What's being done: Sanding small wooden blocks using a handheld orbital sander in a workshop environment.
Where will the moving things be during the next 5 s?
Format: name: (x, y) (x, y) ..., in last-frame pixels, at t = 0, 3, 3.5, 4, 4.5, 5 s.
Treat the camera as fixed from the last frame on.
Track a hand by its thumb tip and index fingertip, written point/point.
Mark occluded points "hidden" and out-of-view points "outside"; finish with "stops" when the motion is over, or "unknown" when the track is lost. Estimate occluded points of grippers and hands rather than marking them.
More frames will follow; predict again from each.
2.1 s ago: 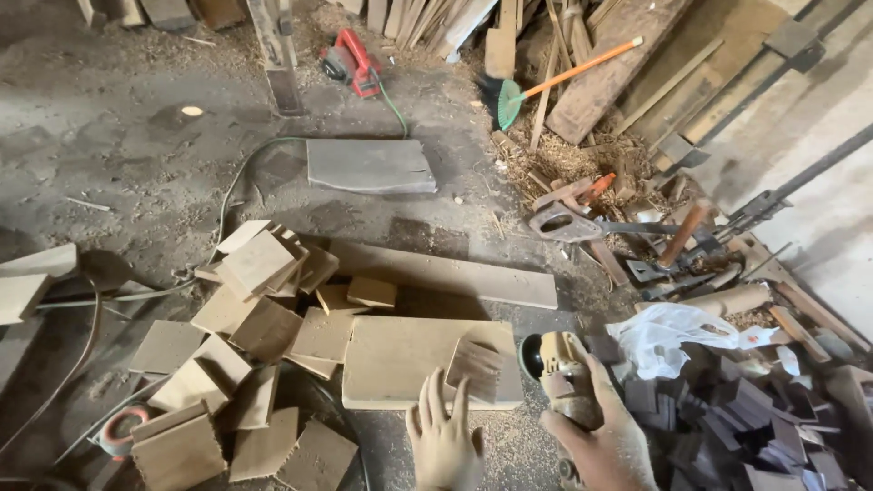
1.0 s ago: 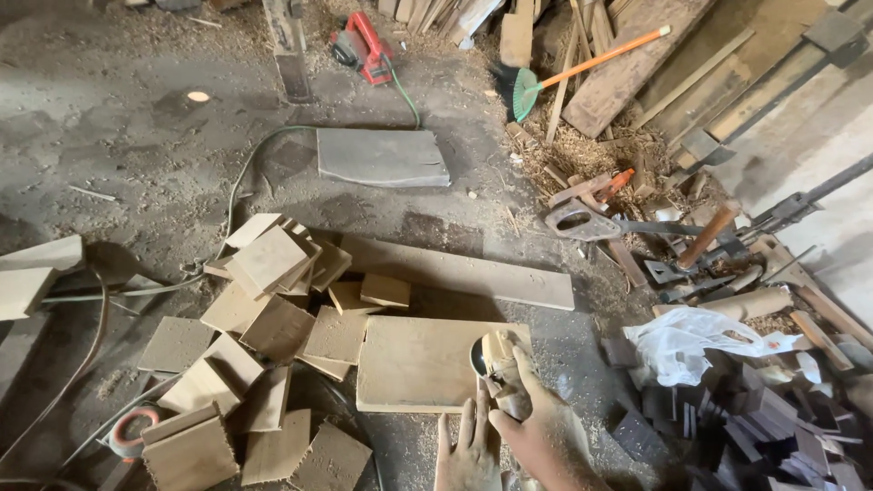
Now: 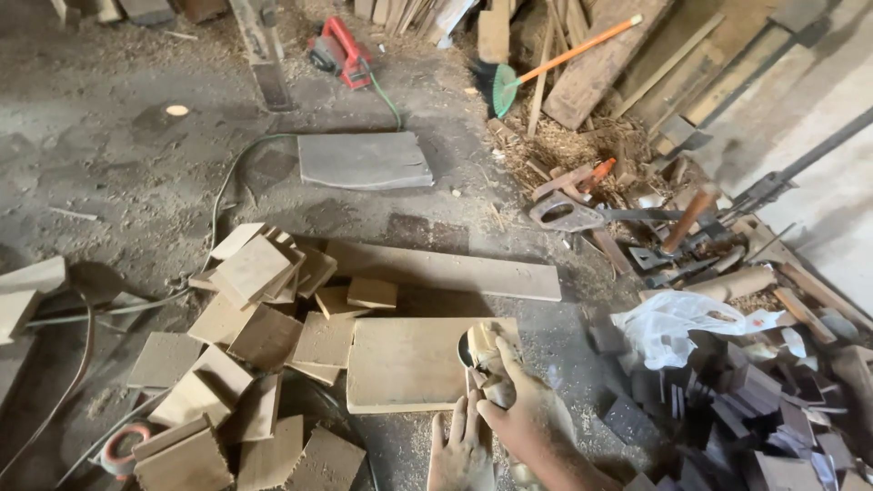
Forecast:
yellow handheld disc sander: (487, 360) hidden hidden (573, 381) (587, 370) (538, 364)
small square wooden block: (183, 465) (183, 465) (183, 465) (340, 407) (477, 356) (473, 368)

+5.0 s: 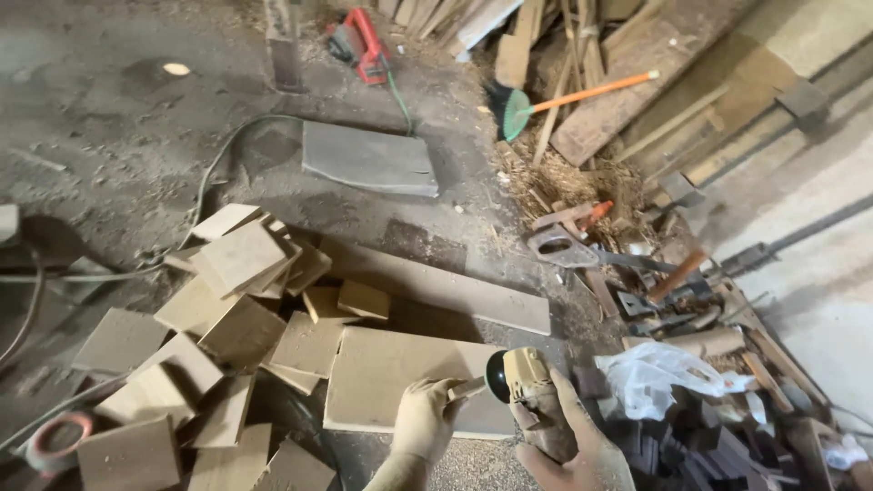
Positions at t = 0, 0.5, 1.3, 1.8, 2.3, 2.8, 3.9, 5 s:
yellow handheld disc sander: (533, 393) (497, 395) (510, 387) (506, 390) (500, 392) (496, 396) (602, 408) (501, 401)
small square wooden block: (465, 390) (443, 395) (455, 391) (455, 395) (453, 398) (450, 398) (474, 385) (450, 401)
left hand: (463, 400)/(468, 390) (461, 398)/(463, 397) (462, 400)/(466, 389) (462, 400)/(467, 393) (461, 400)/(463, 394) (465, 397)/(465, 400) (470, 398)/(472, 369) (462, 401)/(463, 405)
right hand: (525, 456)/(548, 374) (498, 462)/(513, 376) (509, 451)/(530, 364) (504, 451)/(532, 362) (505, 462)/(513, 377) (495, 467)/(514, 375) (591, 469)/(633, 400) (501, 465)/(526, 378)

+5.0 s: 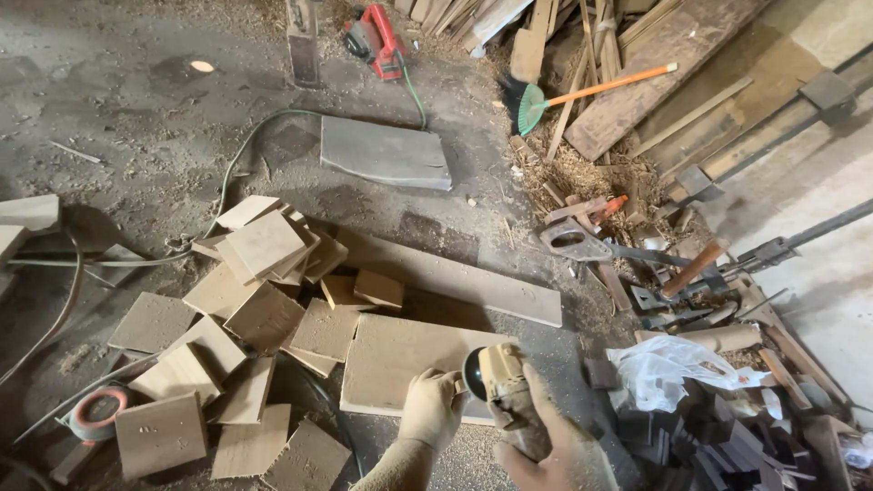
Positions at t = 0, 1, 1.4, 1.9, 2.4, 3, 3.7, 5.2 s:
yellow handheld disc sander: (507, 389) (586, 396) (572, 397) (524, 396) (540, 395) (555, 388) (534, 390) (606, 408)
small square wooden block: (458, 389) (479, 382) (484, 382) (472, 391) (479, 392) (485, 390) (478, 392) (479, 350)
left hand: (470, 390)/(471, 394) (464, 399)/(460, 376) (472, 391)/(476, 386) (477, 398)/(473, 388) (473, 394)/(475, 390) (474, 395)/(478, 386) (471, 396)/(476, 388) (467, 367)/(463, 349)
right hand: (508, 451)/(533, 367) (571, 454)/(614, 381) (562, 457)/(598, 387) (523, 461)/(539, 377) (538, 455)/(556, 381) (547, 452)/(584, 365) (537, 453)/(554, 364) (591, 468)/(636, 406)

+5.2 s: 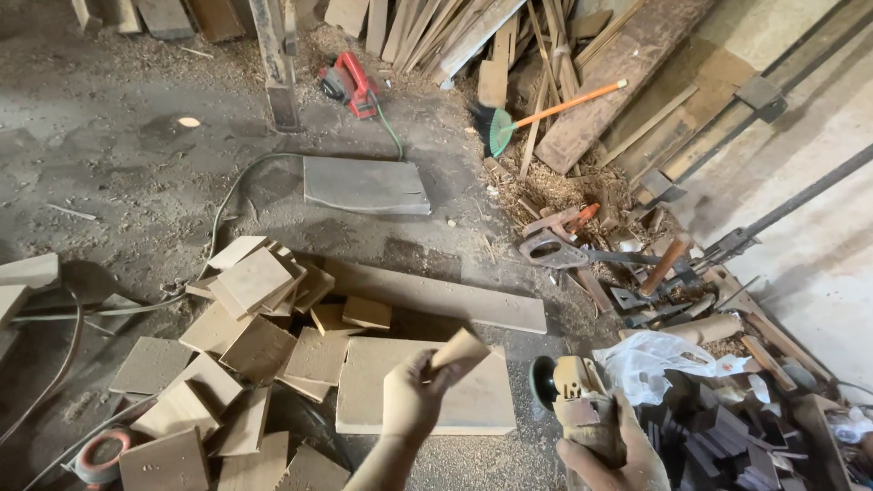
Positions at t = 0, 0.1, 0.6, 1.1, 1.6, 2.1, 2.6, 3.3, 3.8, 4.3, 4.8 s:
yellow handheld disc sander: (580, 400) (572, 400) (508, 389) (481, 390) (528, 373) (495, 387) (507, 376) (563, 403) (501, 377) (479, 372) (452, 369)
small square wooden block: (458, 356) (458, 371) (456, 393) (445, 395) (468, 386) (455, 396) (459, 391) (454, 391) (451, 385) (449, 386) (441, 394)
left hand: (448, 372)/(444, 356) (451, 379)/(449, 377) (460, 400)/(462, 388) (455, 394)/(457, 396) (458, 401)/(457, 390) (459, 399)/(460, 391) (457, 401)/(458, 390) (443, 384)/(413, 351) (461, 455)/(443, 403) (460, 473)/(447, 406) (459, 470)/(447, 416)
right hand: (569, 457)/(608, 396) (561, 459)/(600, 392) (507, 449)/(526, 374) (490, 453)/(493, 373) (527, 421)/(553, 341) (496, 449)/(522, 364) (507, 427)/(523, 348) (551, 457)/(590, 397) (493, 423)/(526, 363) (475, 413)/(505, 353) (447, 411)/(472, 344)

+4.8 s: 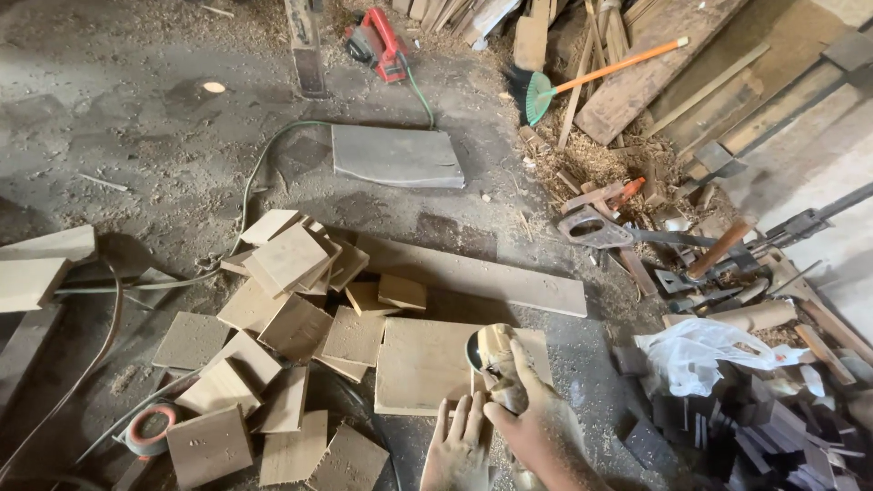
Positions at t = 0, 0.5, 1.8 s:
yellow handheld disc sander: (499, 363) (501, 370) (531, 383)
right hand: (495, 407)/(520, 337) (498, 416)/(523, 347) (524, 434)/(552, 364)

